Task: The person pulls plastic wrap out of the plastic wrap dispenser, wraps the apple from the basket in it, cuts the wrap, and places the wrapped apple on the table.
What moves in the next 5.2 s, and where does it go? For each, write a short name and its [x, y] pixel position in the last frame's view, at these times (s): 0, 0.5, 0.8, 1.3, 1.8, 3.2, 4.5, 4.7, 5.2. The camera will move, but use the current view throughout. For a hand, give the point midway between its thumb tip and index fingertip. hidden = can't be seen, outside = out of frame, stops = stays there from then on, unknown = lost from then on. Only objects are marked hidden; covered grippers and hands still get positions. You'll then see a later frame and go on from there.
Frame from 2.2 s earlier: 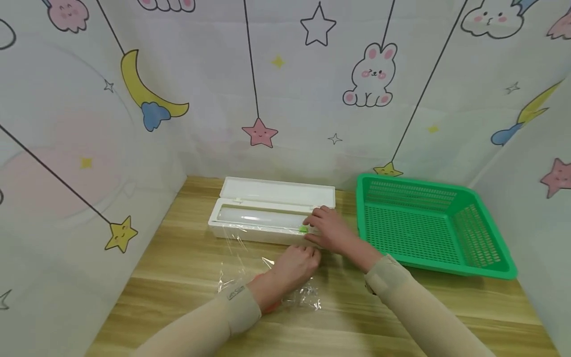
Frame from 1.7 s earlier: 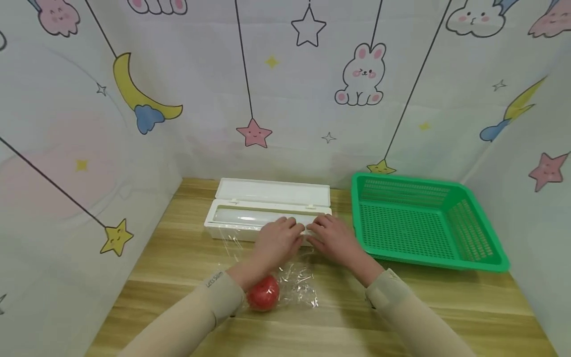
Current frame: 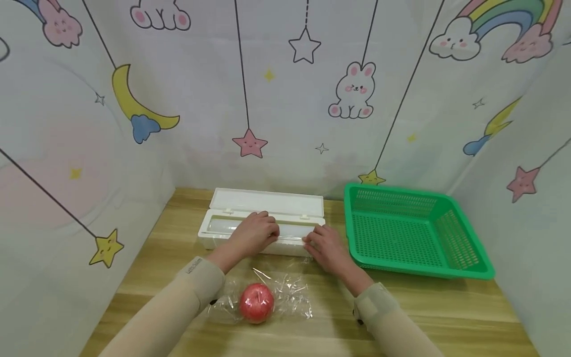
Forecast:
clear plastic wrap sheet: [263, 279] [263, 279] [263, 279] [263, 279] [263, 279] [263, 279] [263, 279] [246, 282] [245, 281]
left hand: [271, 236] [263, 237] [261, 237] [242, 235] [229, 235] [203, 232] [202, 244] stops

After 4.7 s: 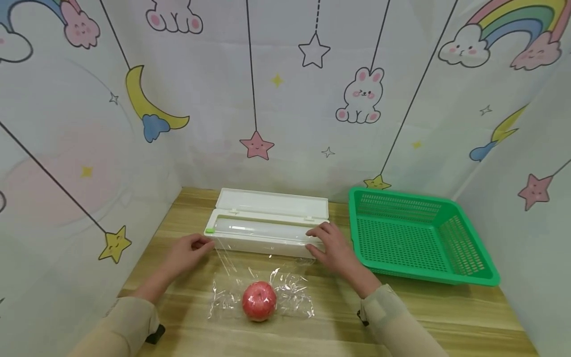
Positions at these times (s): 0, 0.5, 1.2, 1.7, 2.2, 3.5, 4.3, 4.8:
left hand: [211, 242] [211, 243] [209, 244] [208, 244] [203, 254] [233, 284] [258, 301] [259, 300]
right hand: [302, 239] [303, 237] [302, 239] [304, 234] [306, 258] [301, 260] [266, 293] [261, 297]

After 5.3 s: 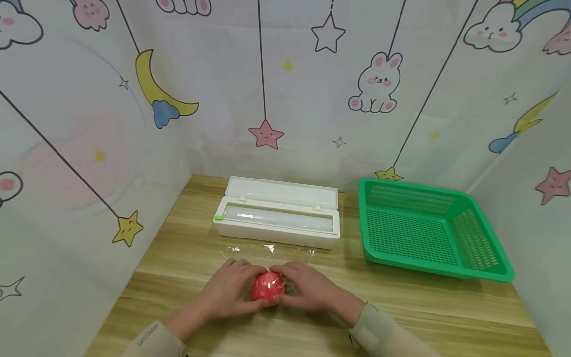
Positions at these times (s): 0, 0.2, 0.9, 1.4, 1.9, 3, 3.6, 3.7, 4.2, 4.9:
red apple: [268, 289] [268, 286] [272, 284] [271, 279] [273, 275] [273, 272] [272, 267] [272, 266] [272, 263] [274, 260]
clear plastic wrap sheet: [269, 271] [268, 270] [274, 273] [275, 272] [276, 272] [275, 270] [275, 266] [273, 265] [273, 263] [273, 260]
left hand: [265, 285] [265, 283] [272, 283] [268, 275] [270, 267] [268, 274] [268, 262] [267, 260] [269, 252] [267, 258]
right hand: [267, 280] [266, 279] [268, 280] [271, 272] [274, 271] [270, 268] [272, 260] [271, 262] [272, 262] [272, 257]

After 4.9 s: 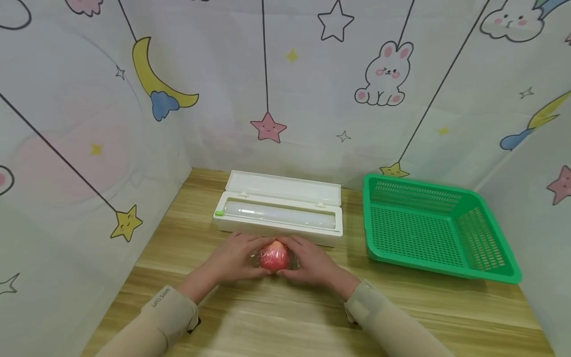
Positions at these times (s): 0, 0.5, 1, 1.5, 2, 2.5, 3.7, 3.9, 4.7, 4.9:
red apple: [275, 257] [272, 258] [274, 259] [274, 255] [275, 261] [283, 258] [297, 270] [298, 271] [305, 270] [307, 267]
clear plastic wrap sheet: [274, 257] [272, 258] [270, 258] [273, 255] [277, 261] [283, 258] [294, 269] [295, 270] [301, 269] [297, 262]
left hand: [267, 255] [266, 254] [268, 249] [266, 252] [267, 260] [273, 257] [290, 266] [292, 267] [290, 268] [292, 279]
right hand: [273, 254] [273, 254] [275, 256] [274, 254] [273, 261] [279, 258] [292, 267] [293, 269] [301, 268] [302, 265]

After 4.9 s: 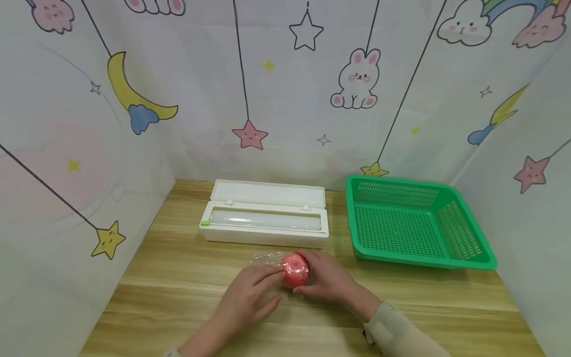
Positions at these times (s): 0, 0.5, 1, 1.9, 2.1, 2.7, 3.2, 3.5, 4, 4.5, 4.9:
red apple: [295, 270] [296, 263] [297, 257] [294, 255] [294, 255] [295, 256] stops
clear plastic wrap sheet: [285, 266] [281, 260] [282, 255] [277, 250] [277, 250] [283, 251] [283, 256] [285, 256] [287, 259] [292, 260] [296, 260]
left hand: [280, 283] [269, 279] [259, 261] [254, 244] [256, 243] [273, 243] [269, 241] [272, 240] [276, 242] [280, 246] [292, 252]
right hand: [290, 268] [293, 261] [292, 256] [290, 254] stops

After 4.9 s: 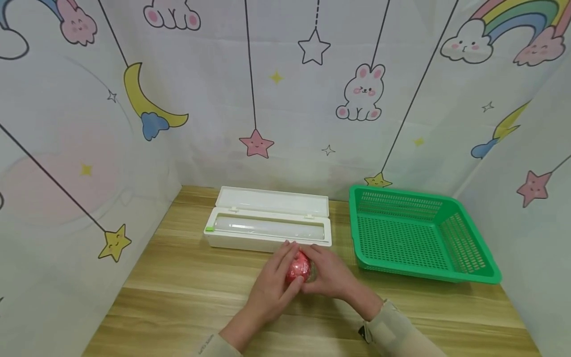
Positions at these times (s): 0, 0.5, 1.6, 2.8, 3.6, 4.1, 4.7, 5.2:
red apple: [299, 267] [301, 268] [298, 261] [298, 254] [302, 247] stops
clear plastic wrap sheet: [299, 267] [302, 268] [300, 261] [298, 254] [302, 247] stops
left hand: [296, 258] [301, 266] [297, 256] [292, 253] [297, 246] stops
right hand: [291, 264] [290, 265] [291, 260] [297, 247] [304, 230] [304, 229] [305, 230] [309, 226]

